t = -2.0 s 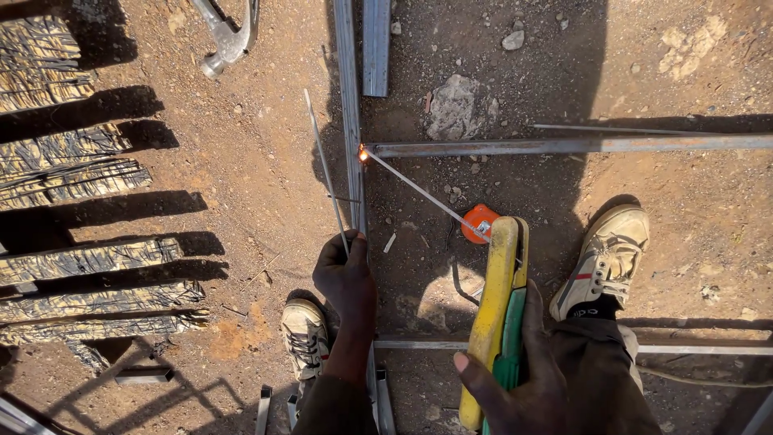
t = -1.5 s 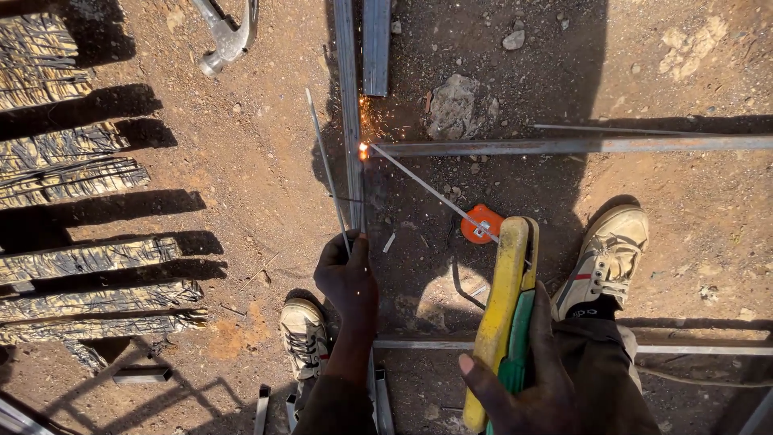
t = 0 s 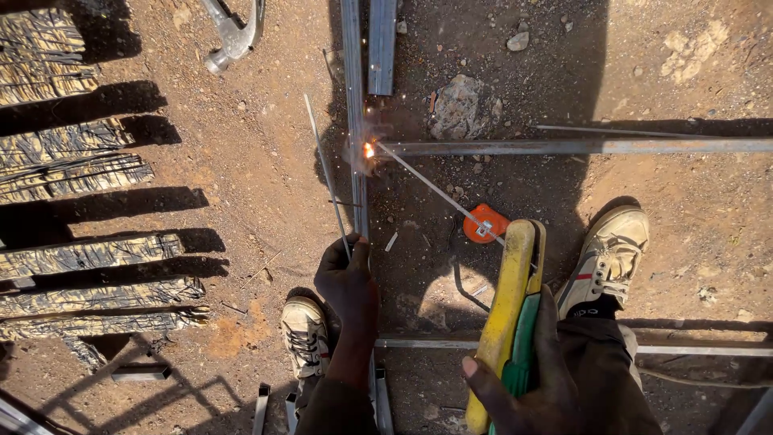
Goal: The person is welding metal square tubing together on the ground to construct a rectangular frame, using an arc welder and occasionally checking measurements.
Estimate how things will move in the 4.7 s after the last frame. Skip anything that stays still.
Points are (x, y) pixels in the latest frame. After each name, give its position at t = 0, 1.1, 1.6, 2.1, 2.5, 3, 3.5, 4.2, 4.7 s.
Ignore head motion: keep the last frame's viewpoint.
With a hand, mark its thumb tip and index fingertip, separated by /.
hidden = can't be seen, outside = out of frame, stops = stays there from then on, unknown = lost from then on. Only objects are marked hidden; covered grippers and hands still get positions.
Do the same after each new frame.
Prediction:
yellow and green electrode holder: (511, 319) outside outside outside outside outside outside stops
spare welding rod: (327, 178) (209, 321) (369, 377) (344, 356) (354, 341) stops
left hand: (360, 243)/(358, 236) (245, 374)/(245, 372) (399, 425)/(396, 429) (371, 403)/(368, 400) (376, 392)/(372, 390) stops
right hand: (467, 361)/(544, 289) outside outside outside outside outside stops

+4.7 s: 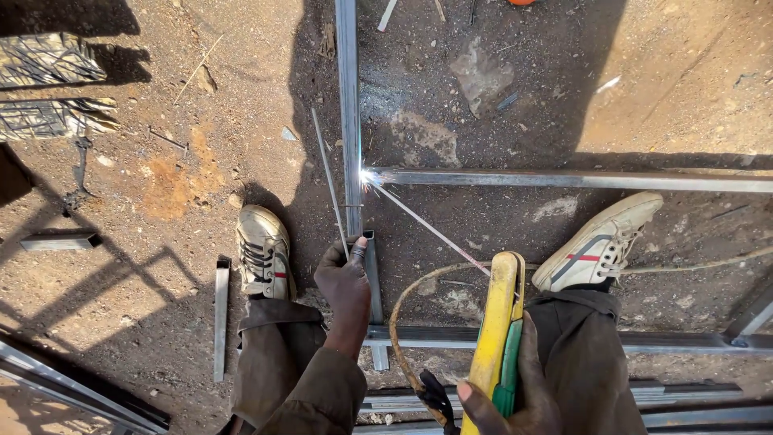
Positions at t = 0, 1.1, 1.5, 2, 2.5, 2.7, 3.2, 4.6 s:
spare welding rod: (331, 184) (333, 181) (332, 181) (339, 179) (339, 179) (341, 181) (343, 181) (353, 177)

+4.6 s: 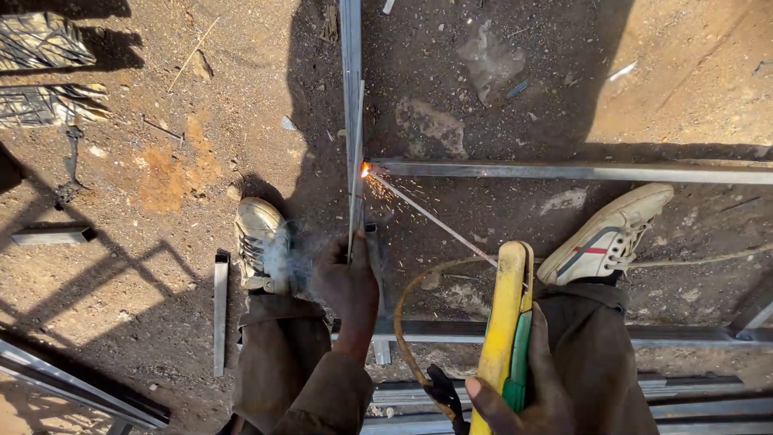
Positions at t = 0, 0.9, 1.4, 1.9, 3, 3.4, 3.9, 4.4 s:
right hand: (472, 377)/(539, 308) (470, 369)/(537, 299) (480, 371)/(534, 281) (472, 369)/(540, 300) stops

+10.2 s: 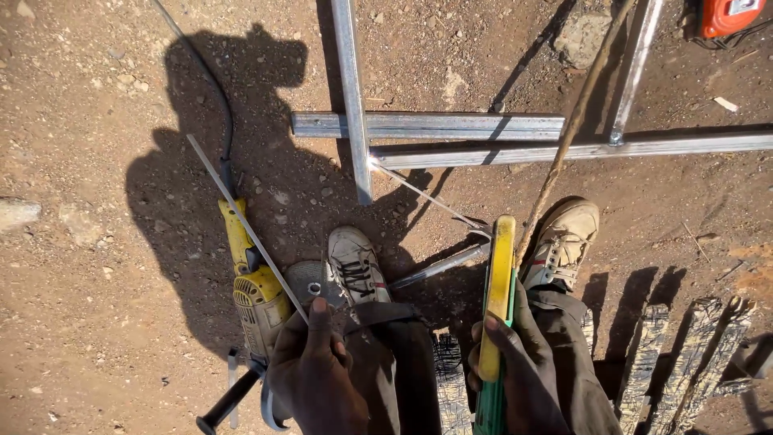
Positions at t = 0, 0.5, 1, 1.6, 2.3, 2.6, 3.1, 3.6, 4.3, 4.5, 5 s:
spare welding rod: (248, 228) (251, 223) (256, 219) (261, 218) (261, 218) (264, 216) (264, 216) (266, 214) (262, 210) stops
left hand: (318, 303)/(321, 304) (322, 297)/(324, 299) (326, 296)/(326, 297) (330, 297)/(332, 298) (332, 296)/(333, 298) (334, 298)/(334, 299) (333, 298)/(336, 297) (335, 295)/(336, 296) (331, 291)/(335, 294) stops

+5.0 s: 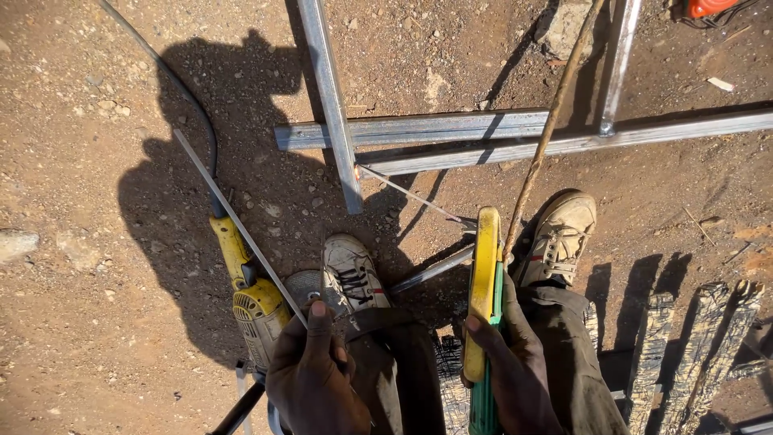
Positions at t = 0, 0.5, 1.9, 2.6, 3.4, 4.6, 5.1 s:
right hand: (472, 316)/(499, 270) (470, 321)/(504, 273) (461, 329)/(501, 278) stops

